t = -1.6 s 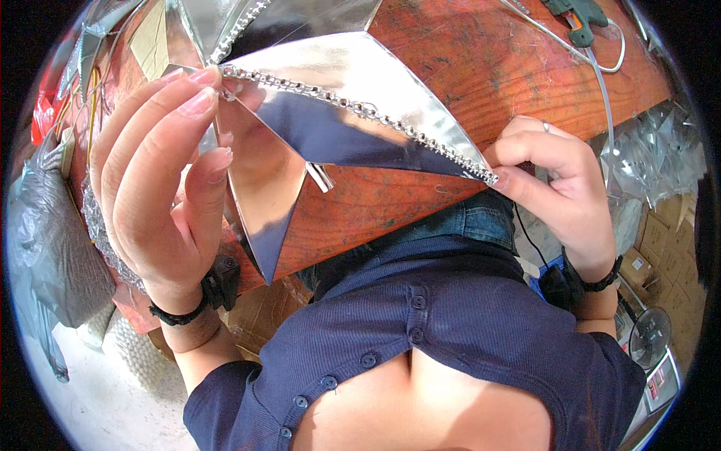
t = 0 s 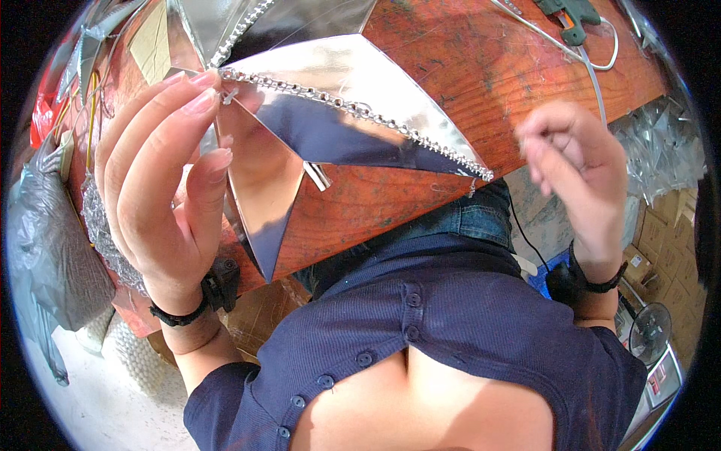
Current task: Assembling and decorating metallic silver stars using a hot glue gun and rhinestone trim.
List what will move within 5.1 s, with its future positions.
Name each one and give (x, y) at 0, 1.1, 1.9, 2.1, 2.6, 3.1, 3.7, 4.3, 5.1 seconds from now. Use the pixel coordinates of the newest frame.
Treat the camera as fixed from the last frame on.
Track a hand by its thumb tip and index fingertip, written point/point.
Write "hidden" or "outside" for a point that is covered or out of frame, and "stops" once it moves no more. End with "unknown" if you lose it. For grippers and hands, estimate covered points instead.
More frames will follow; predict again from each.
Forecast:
large metallic silver star: hidden (230, 79) (226, 80) (228, 79) (229, 79) (245, 78) (250, 64) (261, 68) (192, 101)
silver rhinestone trim strip: hidden (361, 109) (357, 108) (361, 108) (361, 109) (366, 104) (383, 100) (388, 102) (335, 93)
right hand: (530, 146)/(528, 132) (496, 180)/(483, 163) (491, 177)/(481, 166) (490, 178)/(477, 165) (508, 179)/(480, 160) (638, 81)/(591, 102) unknown

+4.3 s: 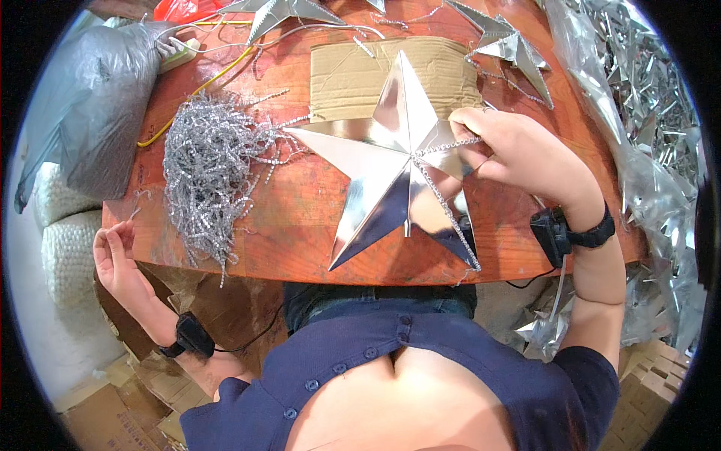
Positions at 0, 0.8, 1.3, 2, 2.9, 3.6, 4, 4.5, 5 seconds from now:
large metallic silver star: (410, 157) (411, 159) (448, 152) stops
silver rhinestone trim strip: (447, 211) (442, 197) (479, 173) stops
left hand: (109, 234)/(110, 227) (252, 138)/(265, 149) (351, 193)/(351, 184) (446, 256)/(457, 186) (474, 272)/(480, 250) (419, 180)/(414, 193) (454, 206)/(473, 199) (446, 227)/(478, 224) (340, 247)/(324, 195)
right hand: (477, 152)/(463, 126) (439, 273)/(422, 255) (536, 253)/(535, 240) (633, 308)/(628, 285) (493, 268)/(541, 269) (557, 229)/(546, 199) (492, 236)/(492, 215) (501, 225)/(502, 209) (507, 249)/(497, 217)

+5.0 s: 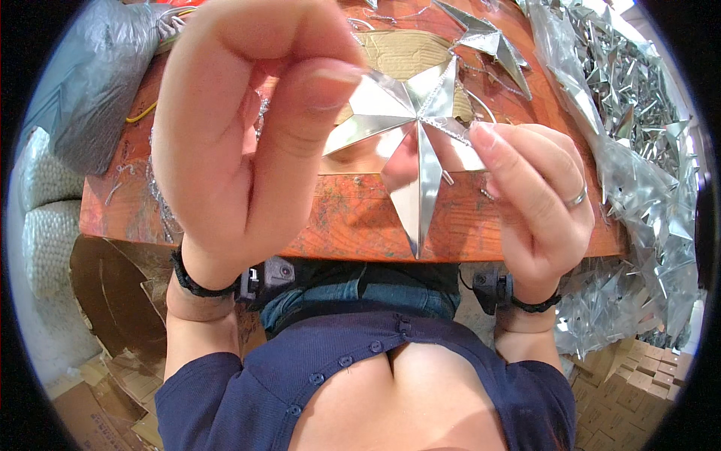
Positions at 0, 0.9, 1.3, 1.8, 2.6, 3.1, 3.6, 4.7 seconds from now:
left hand: (345, 89)/(333, 61) (450, 165)/(434, 154) (414, 78)/(415, 111) (435, 174)/(451, 154) (443, 128)/(436, 108) (444, 145)/(448, 127) (386, 99)/(377, 141) (444, 169)/(453, 155)
right hand: (492, 183)/(480, 140) (462, 207)/(445, 177) (475, 211)/(464, 168) (472, 214)/(469, 179) (563, 192)/(519, 119) (600, 221)/(517, 130) (488, 248)/(488, 194) (502, 260)/(481, 224)

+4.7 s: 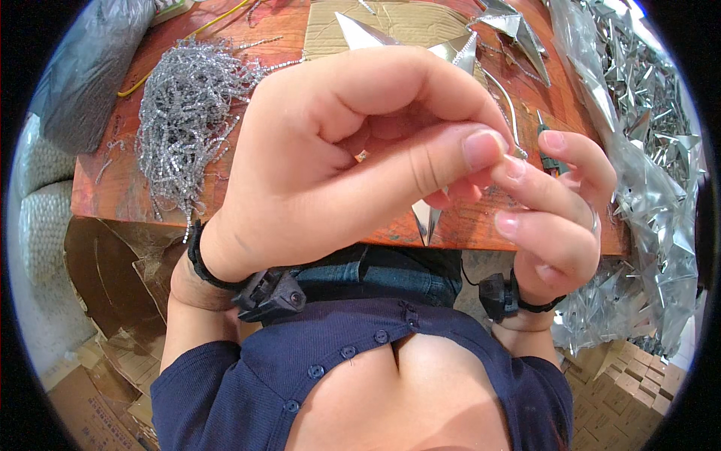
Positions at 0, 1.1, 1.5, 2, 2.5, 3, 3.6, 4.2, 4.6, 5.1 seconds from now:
large metallic silver star: (445, 54) (445, 54) (445, 54) (445, 54) (445, 54) (445, 54) (445, 54) (445, 54) (445, 54) (463, 84)
green hot glue gun: (550, 160) (550, 160) (550, 160) (550, 160) (550, 160) (550, 160) (550, 160) (550, 160) (556, 119) (604, 107)
left hand: (492, 154)/(499, 137) (517, 192)/(522, 144) (492, 159)/(492, 139) (447, 98)/(460, 72) (436, 126)/(454, 62) (453, 140)/(439, 66) (299, 91)/(358, 68) (107, 129)/(112, 123) (250, 97)/(253, 89) (343, 135)/(337, 109)
right hand: (541, 270)/(513, 221) (541, 172)/(524, 157) (553, 151)/(525, 140) (461, 136)/(488, 93) (466, 137)/(483, 114) (468, 138)/(477, 116) (604, 214)/(590, 216) (578, 205)/(584, 188) (571, 189)/(570, 159) (617, 185)/(623, 173)

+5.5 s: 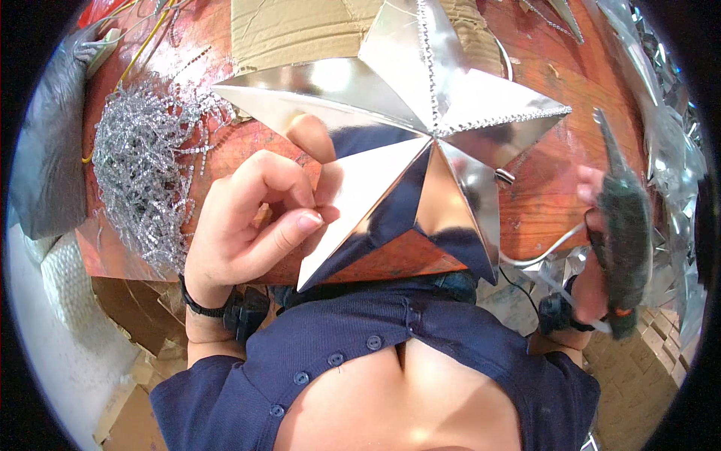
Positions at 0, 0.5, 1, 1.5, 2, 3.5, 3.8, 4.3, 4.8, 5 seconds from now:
large metallic silver star: (434, 136) (428, 134) (404, 120) (410, 113) (411, 113) (437, 134) (438, 134) (437, 132) (434, 133) (431, 129)
silver rhinestone trim strip: (505, 120) (506, 116) (495, 103) (506, 101) (502, 99) (508, 109) (510, 109) (509, 107) (506, 107) (499, 103)
green hot glue gun: (623, 231) hidden (688, 247) (677, 186) (678, 217) (527, 238) (529, 240) (530, 239) (604, 277) (557, 298)
left hand: (313, 212)/(299, 200) (294, 216)/(283, 207) (283, 206)/(275, 198) (279, 199)/(269, 194) (288, 198)/(279, 191) (337, 258)/(317, 232) (337, 260)/(317, 234) (338, 259)/(318, 230) (340, 263)/(316, 236) (334, 255)/(305, 231)
right hand: (635, 287)/(641, 190) (693, 217)/(691, 221) (682, 220)/(693, 212) (664, 188)/(683, 179) (682, 216)/(666, 167) (505, 344)/(547, 229) (502, 347)/(543, 242) (500, 333)/(546, 271) (604, 303)/(593, 239) (536, 381)/(567, 276)

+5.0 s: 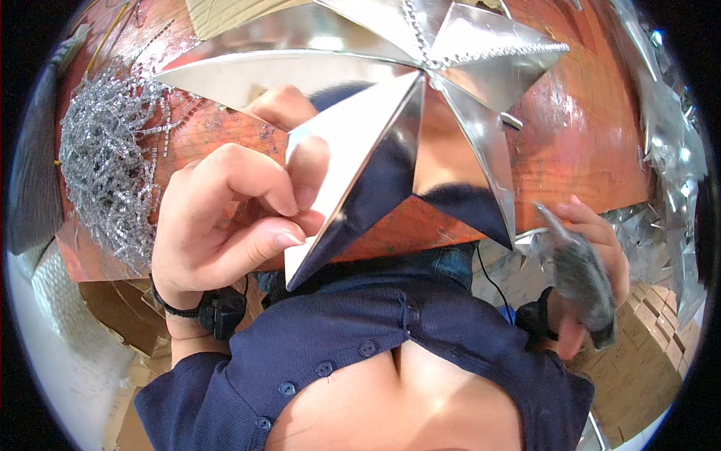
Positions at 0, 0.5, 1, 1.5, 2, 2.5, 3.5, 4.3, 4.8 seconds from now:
large metallic silver star: (424, 70) (414, 65) (422, 67) (426, 69) (425, 69) (414, 62) (398, 63) (338, 88) (333, 87)
silver rhinestone trim strip: (499, 52) (496, 47) (500, 49) (500, 51) (500, 52) (499, 46) (439, 40) hidden hidden
green hot glue gun: (577, 276) (552, 235) (544, 212) (548, 215) (622, 255) (552, 265) (620, 288) (541, 293) (541, 291)
left hand: (311, 234)/(275, 209) (301, 222)/(276, 203) (303, 224)/(276, 210) (307, 230)/(280, 214) (307, 234)/(279, 213) (300, 226)/(275, 209) (286, 220)/(264, 204) (166, 148)/(174, 118) (193, 128)/(196, 112)
right hand: (545, 364)/(576, 249) (527, 356)/(563, 211) (528, 330)/(568, 208) (538, 302)/(577, 209) (545, 327)/(599, 211) (523, 357)/(563, 247) (563, 369)/(577, 255) (520, 354)/(548, 277) (525, 323)/(549, 271)

